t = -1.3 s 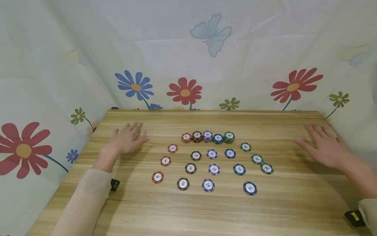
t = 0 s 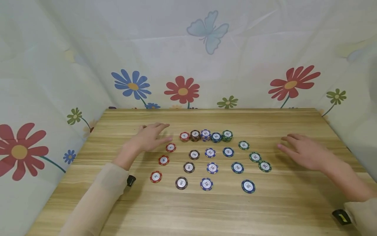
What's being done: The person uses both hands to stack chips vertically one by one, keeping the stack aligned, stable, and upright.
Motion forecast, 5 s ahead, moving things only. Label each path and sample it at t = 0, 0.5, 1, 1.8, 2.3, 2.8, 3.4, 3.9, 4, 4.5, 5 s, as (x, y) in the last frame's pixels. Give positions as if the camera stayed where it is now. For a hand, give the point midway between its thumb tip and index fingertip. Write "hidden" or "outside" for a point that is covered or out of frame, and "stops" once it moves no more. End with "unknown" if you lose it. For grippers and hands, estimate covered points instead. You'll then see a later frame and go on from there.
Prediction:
green poker chip: (265, 167) (265, 167) (265, 167) (265, 167) (265, 167) (265, 167) (265, 167) (265, 167) (265, 167) (267, 166) (268, 158)
left hand: (174, 131) (186, 131) (202, 134) (224, 134) (230, 133) (232, 136) (231, 135) stops
right hand: (280, 142) (273, 149) (268, 161) (266, 168) (267, 168) (266, 168) (265, 167) (265, 167) (264, 166) (265, 167) (268, 161)

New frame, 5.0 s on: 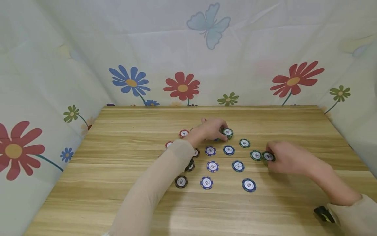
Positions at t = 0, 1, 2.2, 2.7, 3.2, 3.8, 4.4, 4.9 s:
green poker chip: (269, 157) (241, 136) (230, 132) stops
right hand: (268, 160) (241, 137) (232, 134) (230, 133) (232, 132) (244, 140) (253, 154) (254, 155)

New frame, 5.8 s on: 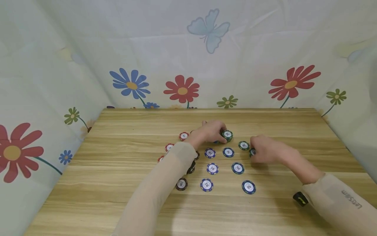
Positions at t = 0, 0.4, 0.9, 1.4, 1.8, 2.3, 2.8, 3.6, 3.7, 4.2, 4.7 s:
green poker chip: (253, 153) (246, 145) (239, 137) (233, 135) (230, 134) stops
right hand: (252, 154) (246, 147) (238, 139) (233, 136) (231, 134) (229, 133) (230, 132) (245, 145) stops

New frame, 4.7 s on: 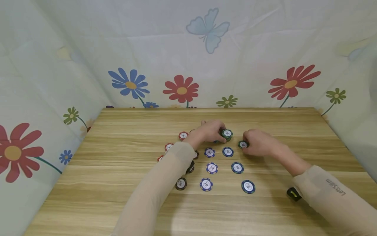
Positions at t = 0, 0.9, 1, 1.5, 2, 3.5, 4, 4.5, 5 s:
green poker chip: (243, 144) (239, 137) (239, 136) (236, 133) (230, 132) stops
left hand: (228, 136) (228, 136) (228, 136) (228, 136) (228, 136) (227, 136) (227, 137) (223, 136) (219, 136)
right hand: (245, 146) (241, 139) (241, 138) (237, 136) (232, 135) (230, 135) (232, 136) (236, 139) (240, 145)

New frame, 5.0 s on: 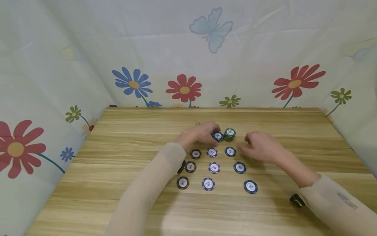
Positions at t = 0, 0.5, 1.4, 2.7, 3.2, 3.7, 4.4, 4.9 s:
blue poker chip: (250, 186) (250, 186) (250, 186) (249, 184) (245, 178) (243, 177) (236, 155) (227, 143)
right hand: (243, 144) (245, 151) (249, 177) (251, 183) (247, 176) (244, 177) (237, 158) (228, 143)

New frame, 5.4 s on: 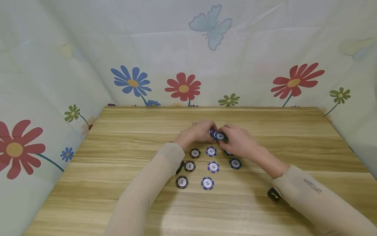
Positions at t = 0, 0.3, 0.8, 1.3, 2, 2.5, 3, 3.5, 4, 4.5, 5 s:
blue poker chip: (235, 163) (235, 163) (235, 163) (235, 163) (235, 163) (235, 163) (235, 163) (235, 163) (234, 163) (228, 149) (221, 138)
right hand: (221, 137) (220, 135) (221, 135) (220, 136) (222, 136) (228, 149) (236, 163) (237, 163) (237, 163) (230, 150) (224, 140)

